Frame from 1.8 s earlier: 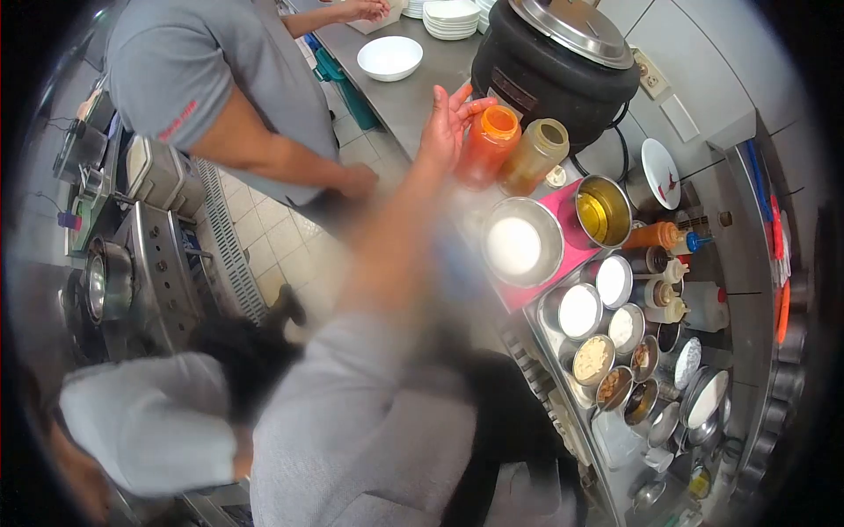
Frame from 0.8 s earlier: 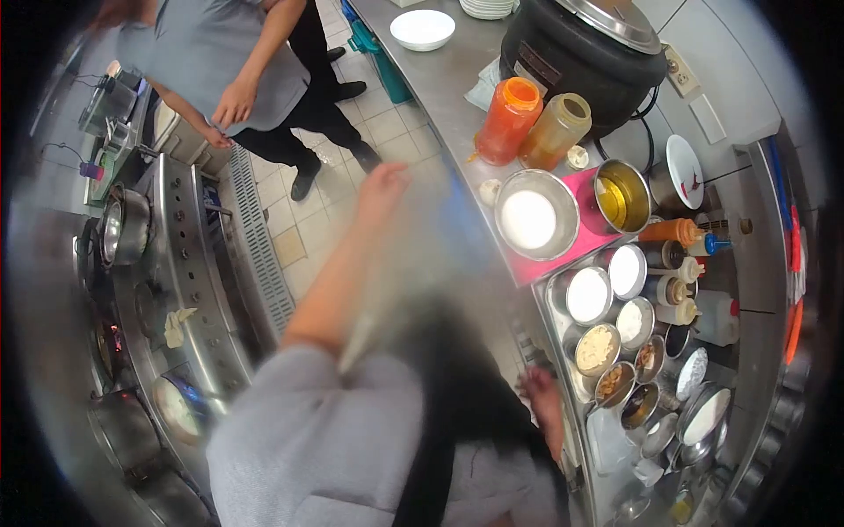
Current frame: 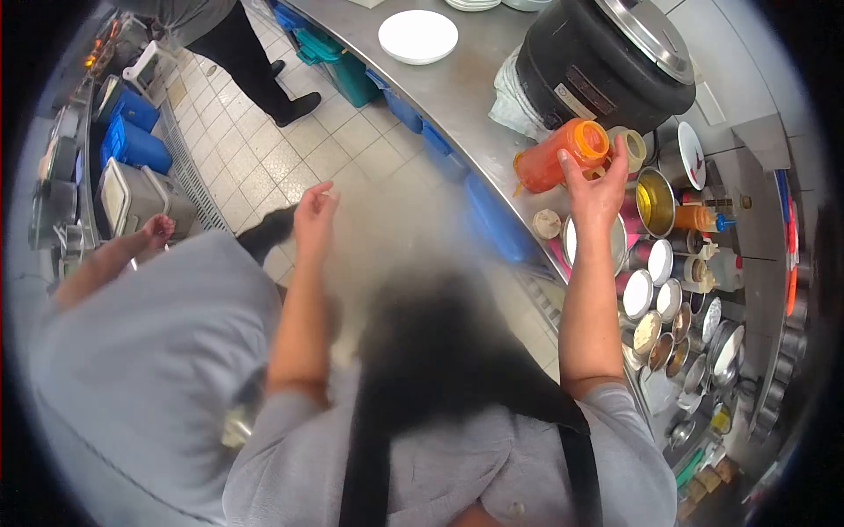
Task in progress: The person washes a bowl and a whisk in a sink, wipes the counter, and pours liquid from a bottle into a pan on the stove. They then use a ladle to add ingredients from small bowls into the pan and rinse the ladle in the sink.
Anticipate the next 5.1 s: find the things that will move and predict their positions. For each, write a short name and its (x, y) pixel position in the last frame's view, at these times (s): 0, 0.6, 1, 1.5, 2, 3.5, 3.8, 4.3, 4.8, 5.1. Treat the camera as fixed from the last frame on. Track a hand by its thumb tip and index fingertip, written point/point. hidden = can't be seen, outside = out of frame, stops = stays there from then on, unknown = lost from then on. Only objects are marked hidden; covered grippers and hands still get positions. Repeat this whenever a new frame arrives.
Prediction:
orange sauce squeeze bottle: (562, 155) (569, 171) stops
left hand: (337, 191)/(333, 181) (376, 114)/(377, 106) (376, 101)/(383, 96) (369, 106)/(376, 104) (376, 115)/(386, 114) (451, 250)/(444, 252) (527, 326)/(522, 323) (557, 459)/(556, 456) (539, 486)/(537, 481) outside
right hand: (564, 152)/(620, 135) (571, 156)/(618, 147) (536, 180)/(579, 184) (468, 116)/(525, 132) (460, 149)/(519, 166) (462, 459)/(458, 460) (451, 485)/(440, 485) (429, 518)/(420, 512) outside outside

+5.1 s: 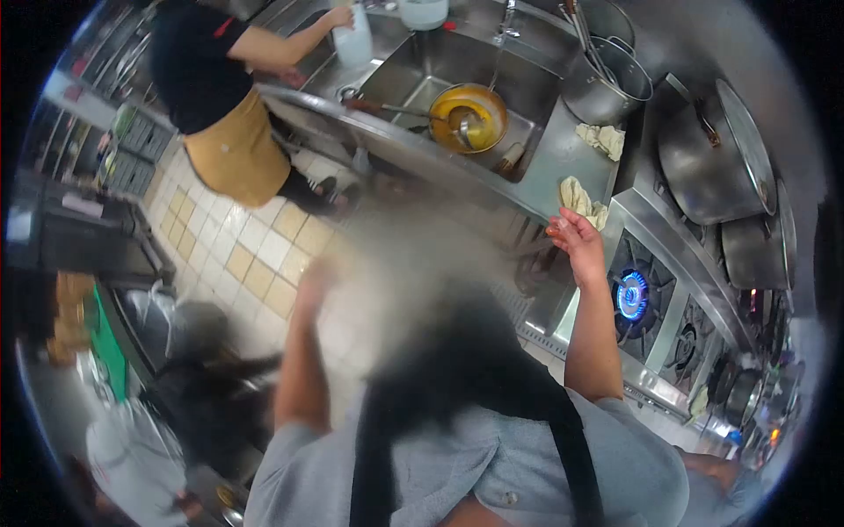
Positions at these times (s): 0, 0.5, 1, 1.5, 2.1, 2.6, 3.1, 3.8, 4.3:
long metal ladle with wooden handle: (415, 113) hidden hidden hidden hidden (444, 126) (470, 86) (500, 78) (498, 81)
left hand: (331, 266)/(332, 258) (468, 71)/(471, 69) (518, 34)/(522, 39) (504, 29)/(518, 37) (454, 99)/(452, 101) (439, 120)/(431, 122) (473, 88)/(476, 95) (504, 54)/(511, 60) (510, 59)/(515, 56)
right hand: (562, 216)/(561, 207) (549, 123)/(549, 121) (514, 48)/(516, 53) (506, 29)/(506, 31) (499, 99)/(502, 103) (498, 119)/(495, 128) (461, 86)/(463, 90) (486, 104)/(507, 97) (483, 96)/(497, 95)

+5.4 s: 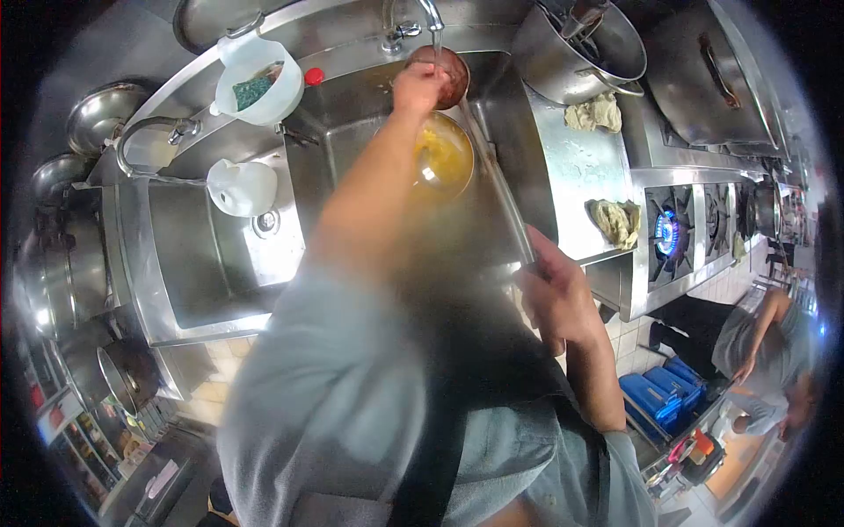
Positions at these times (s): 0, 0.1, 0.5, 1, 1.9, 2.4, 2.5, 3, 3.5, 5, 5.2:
long metal ladle with wooden handle: (501, 188) (504, 187) (495, 185) (504, 178) (542, 195) (557, 224) (549, 223) (528, 165) (546, 182) (591, 99) (591, 99)
small steel bowl: (439, 158) (439, 158) (439, 158) (439, 158) (439, 158) (439, 158) (439, 158) (439, 158) (439, 158) (455, 105) (476, 102)
left hand: (444, 69)/(445, 71) (448, 79)/(443, 79) (431, 91)/(419, 98) (416, 60)/(419, 56) (437, 45)/(439, 50) (442, 55)/(469, 70) (417, 65)/(442, 75) (419, 39)/(430, 40) (434, 66)/(429, 86) (427, 97)/(420, 96) (443, 84)/(442, 89)
right hand: (523, 274)/(527, 227) (524, 274)/(527, 228) (521, 276)/(525, 228) (537, 265)/(543, 231) (535, 277)/(528, 244) (549, 301)/(538, 266) (544, 301)/(536, 264) (521, 221)/(517, 222) (564, 252)/(559, 246) (589, 155)/(569, 143) (501, 121)/(492, 115)

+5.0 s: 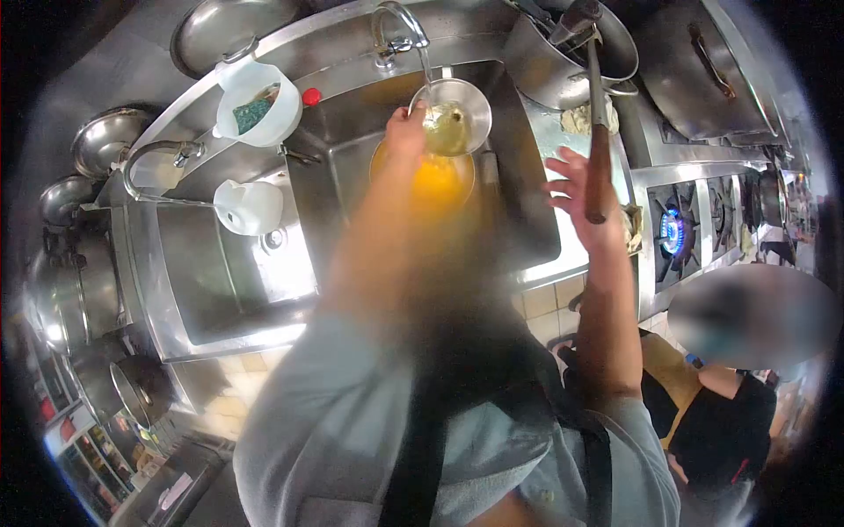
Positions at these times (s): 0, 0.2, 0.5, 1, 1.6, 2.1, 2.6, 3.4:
small steel bowl: (451, 117) (468, 114) (435, 99) (433, 84) (522, 198) hidden hidden (484, 490)
left hand: (423, 112)/(416, 110) (436, 98)/(436, 103) (414, 104)/(412, 97) (411, 100)/(413, 100) (416, 52)/(421, 56) (397, 33)/(413, 48) (400, 36)/(402, 44) (583, 338)/(586, 317)
right hand: (583, 160)/(563, 150) (493, 133)/(485, 127) (421, 138)/(417, 124) (438, 100)/(441, 91) (527, 188)/(525, 184) (588, 262)/(578, 263) (589, 317)/(580, 310) (482, 488)/(483, 489)

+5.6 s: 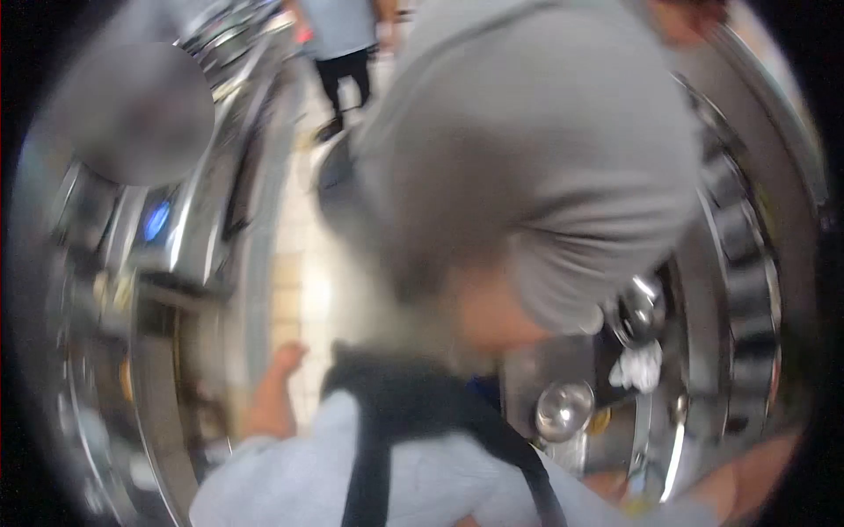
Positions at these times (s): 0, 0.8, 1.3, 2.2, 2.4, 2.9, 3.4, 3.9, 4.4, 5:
left hand: (305, 347)/(301, 349) (223, 413)/(227, 416) (225, 436)/(231, 440) (115, 410)/(119, 410) (119, 410)/(124, 410) (123, 428)/(129, 428) (112, 483)/(113, 481) (131, 492)/(133, 489) (126, 486)/(128, 484) (137, 477)/(136, 479)

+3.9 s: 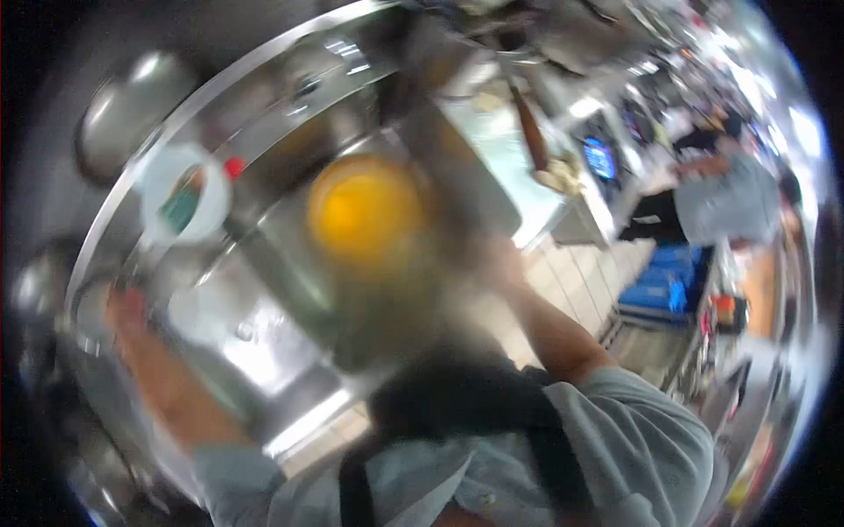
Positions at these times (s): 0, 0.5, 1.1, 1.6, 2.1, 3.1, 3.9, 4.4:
bamboo wok brush: (435, 199) (435, 199) (435, 199) (432, 209) (437, 183) (407, 240) (413, 218) (401, 231)
left hand: (115, 284)/(118, 278) (114, 274)/(120, 272) (182, 314)/(174, 310) (345, 272)/(322, 265) (358, 297)/(345, 300) (321, 350)/(296, 339) (362, 286)/(351, 289) (376, 286)/(366, 292)
right hand: (477, 252)/(478, 251) (481, 248)/(480, 247) (457, 233)/(456, 230) (413, 180)/(405, 156) (419, 167)/(423, 131) (445, 243)/(435, 223) (459, 234)/(447, 211) (432, 246)/(413, 219)

